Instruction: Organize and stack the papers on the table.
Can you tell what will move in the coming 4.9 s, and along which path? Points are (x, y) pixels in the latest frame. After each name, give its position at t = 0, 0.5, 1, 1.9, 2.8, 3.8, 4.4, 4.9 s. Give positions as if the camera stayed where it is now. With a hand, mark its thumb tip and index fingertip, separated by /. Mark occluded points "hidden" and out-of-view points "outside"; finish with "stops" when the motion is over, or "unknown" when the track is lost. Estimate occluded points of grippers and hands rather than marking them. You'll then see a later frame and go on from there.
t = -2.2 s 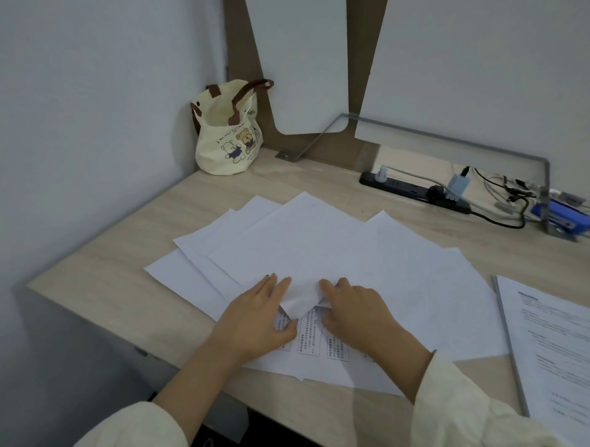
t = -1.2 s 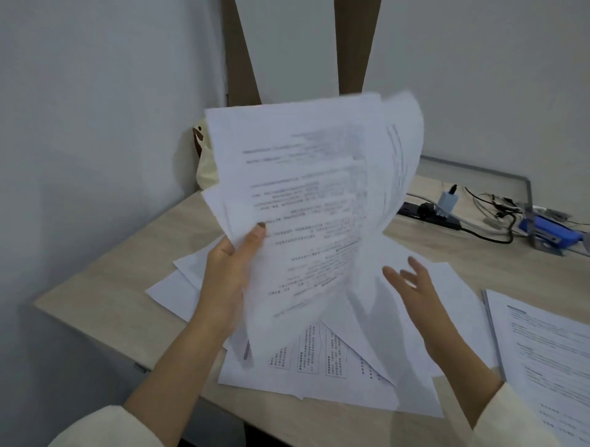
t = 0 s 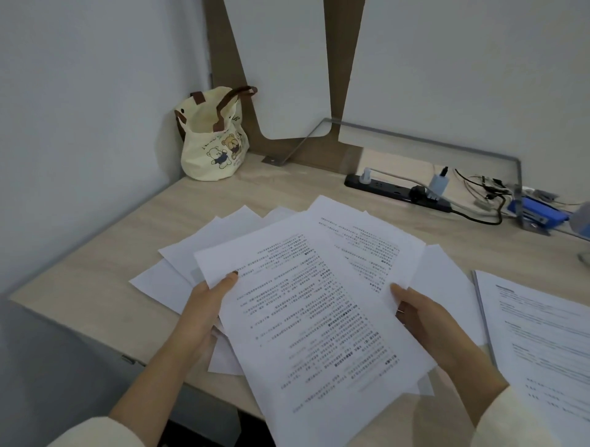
pair of printed sheets: (318, 318) (315, 324) (289, 272) (458, 250) (346, 269) (328, 263) (306, 256) (257, 278)
text-printed sheet: hidden hidden (288, 227) (288, 227) (288, 227) (270, 223) (249, 196) (187, 219)
left hand: (238, 272)/(244, 269) (240, 266)/(251, 265) (262, 289)/(271, 278) (350, 272)/(360, 279) (347, 157)/(362, 139) (263, 232)/(232, 212) (227, 209)/(224, 204) (191, 275)/(204, 265)
right hand: (389, 284)/(373, 281) (386, 281)/(369, 283) (376, 297)/(363, 285) (479, 274)/(485, 252) (383, 235)/(358, 233) (374, 256)/(365, 252) (348, 238)/(338, 229) (315, 249)/(311, 249)

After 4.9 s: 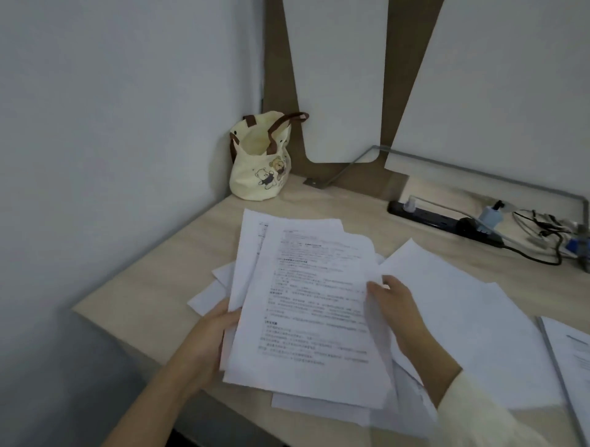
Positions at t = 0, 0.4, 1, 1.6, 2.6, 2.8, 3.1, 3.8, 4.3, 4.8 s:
pair of printed sheets: (313, 309) (300, 315) (291, 309) (270, 353) (287, 339) (274, 319) (268, 303) (279, 315) (287, 306) (283, 295)
white sheet with dense text: (429, 290) (429, 290) (427, 237) (341, 292) hidden hidden hidden hidden hidden hidden
text-printed sheet: hidden (388, 297) (388, 297) (388, 297) (388, 297) (388, 297) (379, 295) (334, 283) (345, 286) (349, 276)
sheet with boxed text: (355, 413) (355, 413) (355, 413) (355, 413) (355, 413) (355, 413) (355, 413) (355, 413) (355, 413) (389, 360)
left hand: (252, 301)/(263, 291) (256, 316)/(262, 296) (248, 322)/(249, 300) (250, 324)/(254, 302) (253, 326)/(255, 307) (233, 315)/(233, 296) (231, 313)/(230, 293) (258, 324)/(259, 298) (244, 295)/(262, 289) (247, 318)/(243, 296)
right hand: (372, 281)/(365, 281) (373, 332)/(390, 294) (457, 259)/(438, 242) (402, 327)/(390, 311) (334, 260)/(333, 237) (357, 311)/(364, 281) (374, 336)/(371, 303) (337, 300)/(326, 279) (370, 307)/(367, 290) (381, 321)/(390, 286)

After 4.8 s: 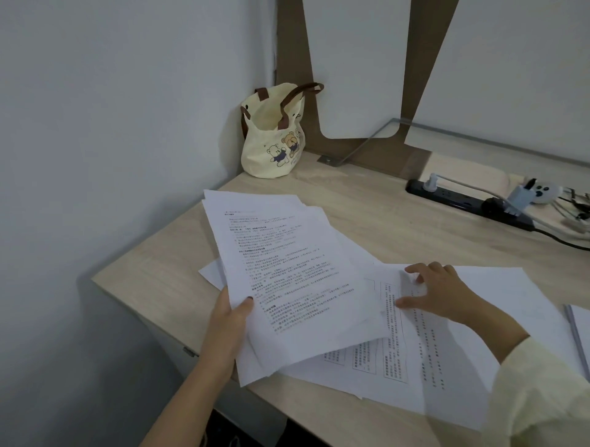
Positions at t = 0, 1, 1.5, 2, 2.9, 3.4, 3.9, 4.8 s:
pair of printed sheets: (290, 272) (297, 277) (312, 296) hidden hidden hidden hidden hidden
sheet with boxed text: (396, 341) (430, 262) (455, 244) (337, 318) (392, 224) (391, 239) (406, 261) outside
left hand: (253, 293)/(250, 272) (249, 295)/(254, 275) (266, 307)/(276, 291) (280, 279)/(296, 283) (313, 244)/(305, 213) (318, 267)/(311, 241) (330, 273)/(335, 255) outside
right hand: (392, 302)/(403, 268) (486, 250)/(481, 246) (513, 254)/(496, 245) (398, 298)/(398, 295) (441, 260)/(435, 229) (424, 286)/(417, 261) (455, 293)/(442, 277) outside

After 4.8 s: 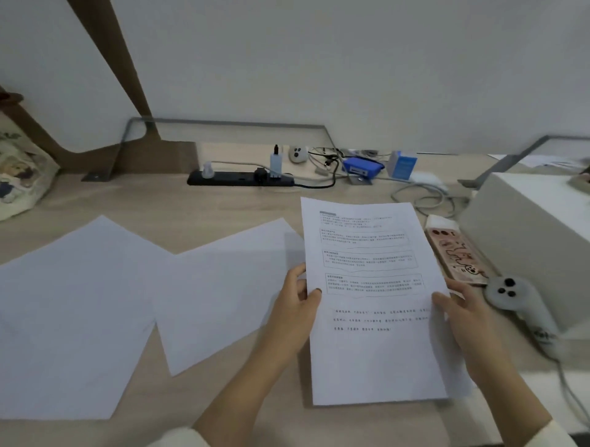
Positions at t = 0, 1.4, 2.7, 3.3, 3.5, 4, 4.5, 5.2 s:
sheet with boxed text: (373, 290) (344, 287) stops
white sheet with dense text: (230, 286) (230, 286) (206, 303) (206, 322) (201, 319) (194, 351) (183, 354) (225, 270)
sheet with boxed text: (83, 295) (83, 295) (84, 215) (153, 280) (163, 281) (197, 289) (200, 274) (204, 351)
left hand: (317, 288)/(316, 264) (109, 347)/(61, 318) outside (96, 339)/(115, 326) (99, 339)/(110, 318) (96, 363)/(114, 344) (27, 305)/(51, 300) (71, 323)/(82, 317)
right hand: (435, 291)/(432, 278) (226, 320)/(229, 284) (256, 292)/(249, 284) (236, 301)/(229, 296) (229, 301)/(220, 297) (234, 297)/(224, 294) (234, 299)/(229, 291) (238, 288)/(224, 289)

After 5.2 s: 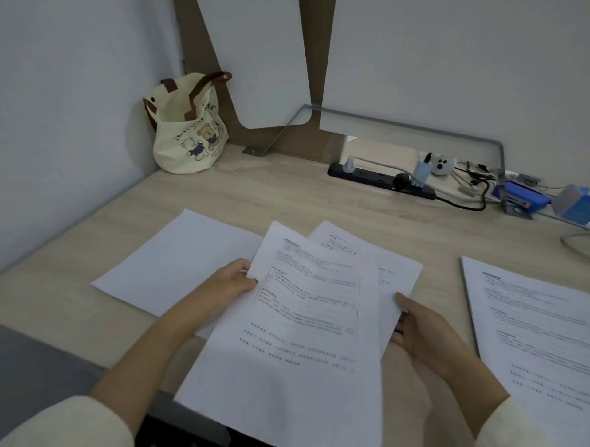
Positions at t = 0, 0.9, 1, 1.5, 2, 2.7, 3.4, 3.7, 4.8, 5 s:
sheet with boxed text: (300, 332) (332, 309) (321, 310) (322, 313) (352, 386) (302, 380) (294, 375) (364, 367) hidden hidden
sheet with boxed text: (189, 267) (189, 267) (177, 278) (159, 254) (282, 260) (299, 294) (303, 299) (290, 295) (327, 263) (348, 189)
left hand: (257, 277)/(267, 276) (174, 282)/(111, 252) (176, 283)/(113, 252) (181, 244)/(159, 216) (353, 336)/(360, 331) (237, 291)/(192, 262) (255, 280)/(249, 260) (250, 275)/(253, 257) (276, 237)/(268, 227) (280, 207)/(277, 192)
right hand: (392, 294)/(377, 290) (374, 295)/(367, 288) (367, 296)/(361, 288) (365, 295)/(357, 289) (387, 283)/(365, 290) (381, 303)/(366, 303) (384, 306)/(369, 298) (395, 284)/(370, 287) (386, 254)/(380, 234) (425, 207)/(431, 178)

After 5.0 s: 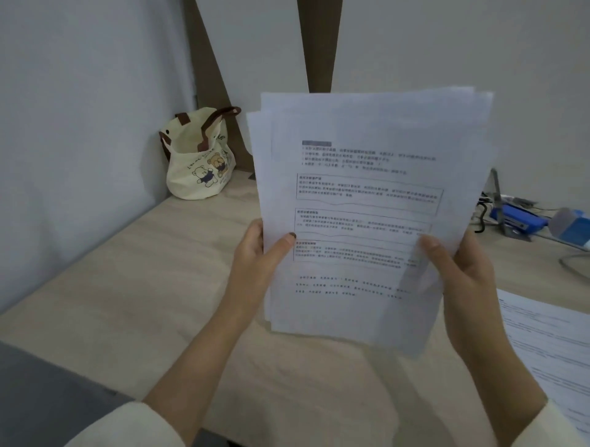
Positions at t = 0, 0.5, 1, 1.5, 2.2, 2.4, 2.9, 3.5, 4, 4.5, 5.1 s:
sheet with boxed text: (355, 221) (373, 246) (463, 305) (565, 369) (479, 357) (428, 352) (391, 291) (405, 263) (415, 267) (412, 267) (398, 266)
thick stack of printed papers: (549, 355) (549, 355) (549, 355) (549, 355) (563, 385) (489, 377) (427, 329) (450, 294) (469, 298) (469, 302) (446, 298)
left hand: (291, 235)/(287, 221) (314, 283)/(312, 261) (413, 296)/(412, 284) (511, 354)/(500, 331) (436, 333)/(412, 299) (381, 326)/(375, 300) (350, 284)/(343, 271) (347, 277)/(345, 256) (350, 133)/(353, 155) (346, 125)/(356, 142) (341, 260)/(346, 244)
right hand: (426, 235)/(430, 210) (417, 294)/(410, 271) (525, 349)/(519, 339) outside (561, 386)/(548, 372) (481, 360)/(467, 360) (436, 315)/(420, 296) (442, 293)/(433, 268) (448, 293)/(437, 269) (451, 294)/(436, 276) (444, 301)/(439, 277)

